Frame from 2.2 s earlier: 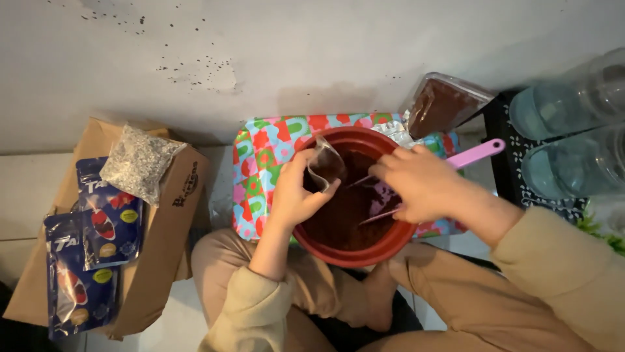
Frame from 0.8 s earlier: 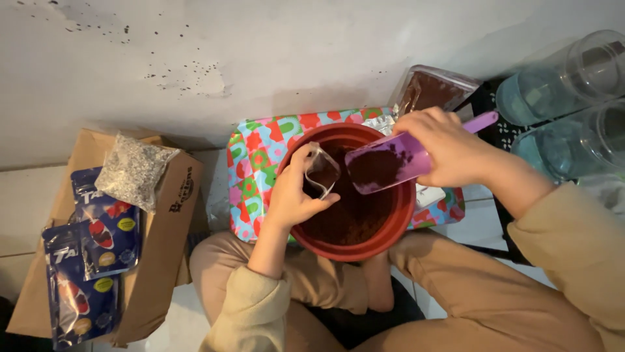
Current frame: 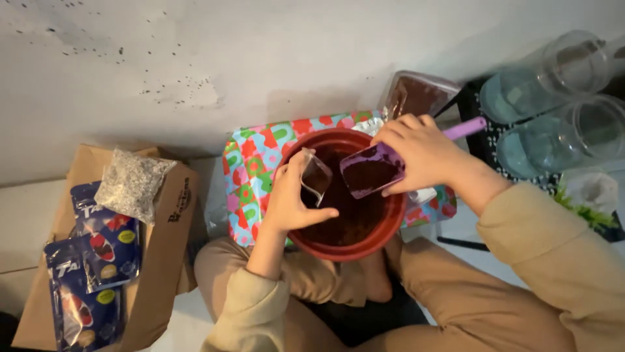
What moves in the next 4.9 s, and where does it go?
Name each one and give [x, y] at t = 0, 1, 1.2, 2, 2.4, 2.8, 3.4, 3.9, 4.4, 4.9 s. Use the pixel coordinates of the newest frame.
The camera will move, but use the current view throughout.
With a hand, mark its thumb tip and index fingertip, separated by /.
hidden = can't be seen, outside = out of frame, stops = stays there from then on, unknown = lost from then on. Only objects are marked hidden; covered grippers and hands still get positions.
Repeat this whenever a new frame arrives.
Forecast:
purple plastic scoop: [389, 165] [385, 172] [391, 166] [415, 150] [413, 157] stops
small clear pouch with brown powder: [313, 180] [318, 183] [318, 183] [327, 183] stops
left hand: [338, 218]/[310, 151] [336, 194]/[318, 158] [338, 196]/[316, 158] [339, 213]/[321, 157] stops
right hand: [385, 199]/[376, 144] [384, 201]/[375, 151] [389, 198]/[375, 144] [407, 183]/[390, 121] [401, 188]/[385, 127] [408, 183]/[386, 129] [417, 178]/[388, 127] [405, 170]/[388, 123] [409, 168]/[386, 126] [410, 166]/[386, 127]

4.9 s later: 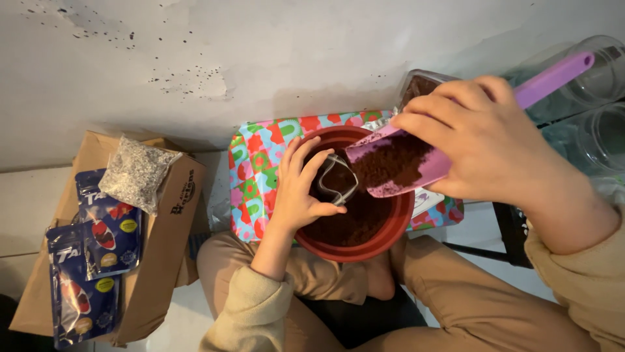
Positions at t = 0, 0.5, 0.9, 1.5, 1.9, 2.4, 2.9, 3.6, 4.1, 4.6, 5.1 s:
purple plastic scoop: [424, 154] [422, 149] [423, 151] [421, 152] [420, 147] [420, 149] [422, 150] [419, 147] [430, 135] [400, 165] [417, 185]
left hand: [345, 212]/[330, 152] [346, 213]/[331, 152] [345, 215]/[331, 149] [343, 213]/[327, 146] [346, 211]/[328, 150] [344, 208]/[331, 152] [345, 210]/[330, 152] [345, 210]/[331, 152] [346, 211]/[331, 153] [349, 213]/[326, 149] [344, 201]/[317, 148]
right hand: [422, 165]/[400, 124] [417, 158]/[400, 116] [423, 157]/[398, 121] [423, 156]/[398, 123] [413, 147]/[400, 120] [423, 145]/[399, 118] [423, 147]/[400, 118] [426, 140]/[399, 115] [413, 146]/[408, 101] [394, 187]/[375, 158] [363, 224]/[363, 178]

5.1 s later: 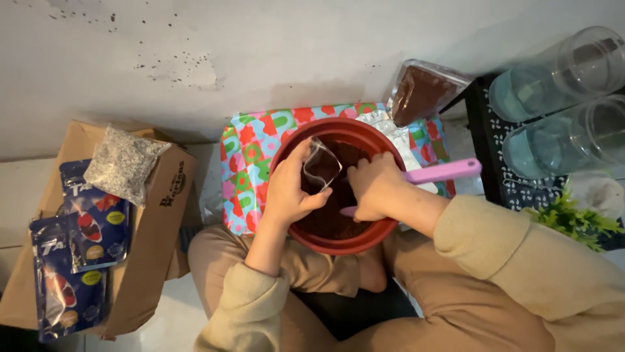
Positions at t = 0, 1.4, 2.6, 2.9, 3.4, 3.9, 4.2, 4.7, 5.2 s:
purple plastic scoop: [408, 178] [378, 165] [380, 161] [389, 161] [400, 163] [394, 150] [397, 159] [396, 152] [397, 152]
right hand: [354, 217]/[355, 171] [366, 195]/[362, 140] [373, 191]/[364, 137] [381, 187]/[370, 139] [389, 194]/[380, 144] [382, 184]/[374, 133] [393, 193]/[378, 138] [386, 180]/[379, 131] [390, 184]/[382, 129]

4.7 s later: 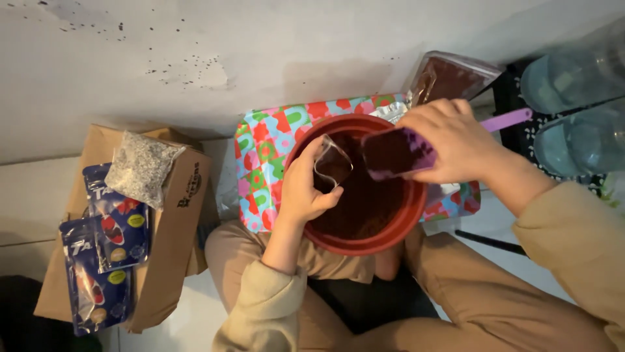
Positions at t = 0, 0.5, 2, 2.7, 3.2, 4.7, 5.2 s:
right hand: [406, 180]/[399, 129] [410, 183]/[402, 126] [416, 192]/[403, 134] [420, 193]/[405, 136] [413, 179]/[406, 120] [413, 182]/[402, 126] [421, 192]/[405, 135]

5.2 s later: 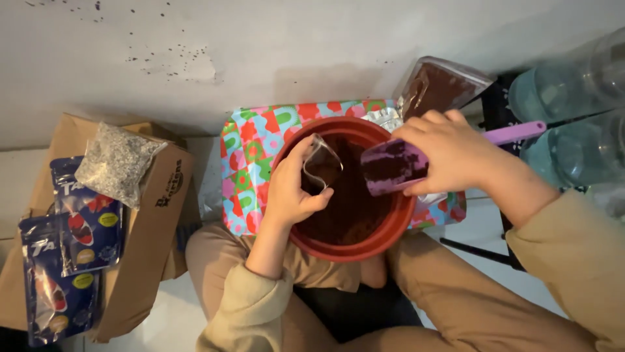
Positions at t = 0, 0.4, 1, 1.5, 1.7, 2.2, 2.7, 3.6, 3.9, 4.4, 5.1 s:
purple plastic scoop: [410, 163] [400, 152] [386, 165] [393, 159] [398, 165] [410, 165] [404, 162] [405, 162] [402, 164] stops
left hand: [335, 194]/[312, 137] [337, 196]/[313, 138] [321, 196]/[301, 136] [330, 201]/[309, 141] [331, 203]/[310, 144] [336, 210]/[313, 147] [335, 206]/[313, 147] [334, 205]/[312, 147] stops
right hand: [410, 199]/[395, 141] [365, 179]/[349, 149] [363, 194]/[351, 152] [383, 193]/[378, 134] [389, 198]/[384, 138] [399, 201]/[389, 140] [397, 199]/[386, 138] [395, 198]/[385, 136] [396, 199]/[384, 140] [397, 200]/[382, 146] [394, 200]/[378, 142]

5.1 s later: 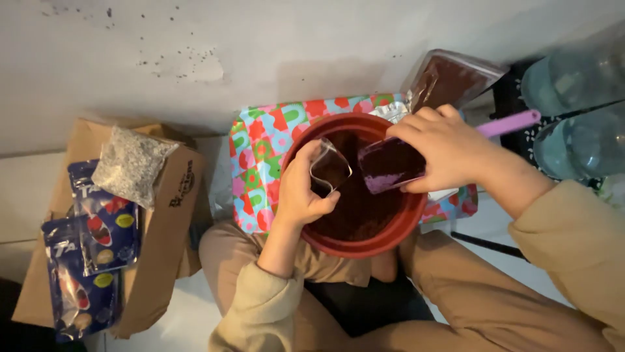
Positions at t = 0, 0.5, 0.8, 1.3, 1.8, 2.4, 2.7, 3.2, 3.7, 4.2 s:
purple plastic scoop: [410, 161] [414, 167] [418, 164] [414, 163] [412, 162] [398, 168] [390, 171] [408, 163] [417, 170] [415, 161]
right hand: [406, 196]/[389, 138] [411, 202]/[392, 144] [411, 199]/[398, 141] [413, 196]/[397, 142] [382, 198]/[366, 159] [367, 199]/[367, 155] [371, 202]/[370, 151] [396, 198]/[395, 136] [407, 204]/[399, 145] [403, 195]/[397, 135]

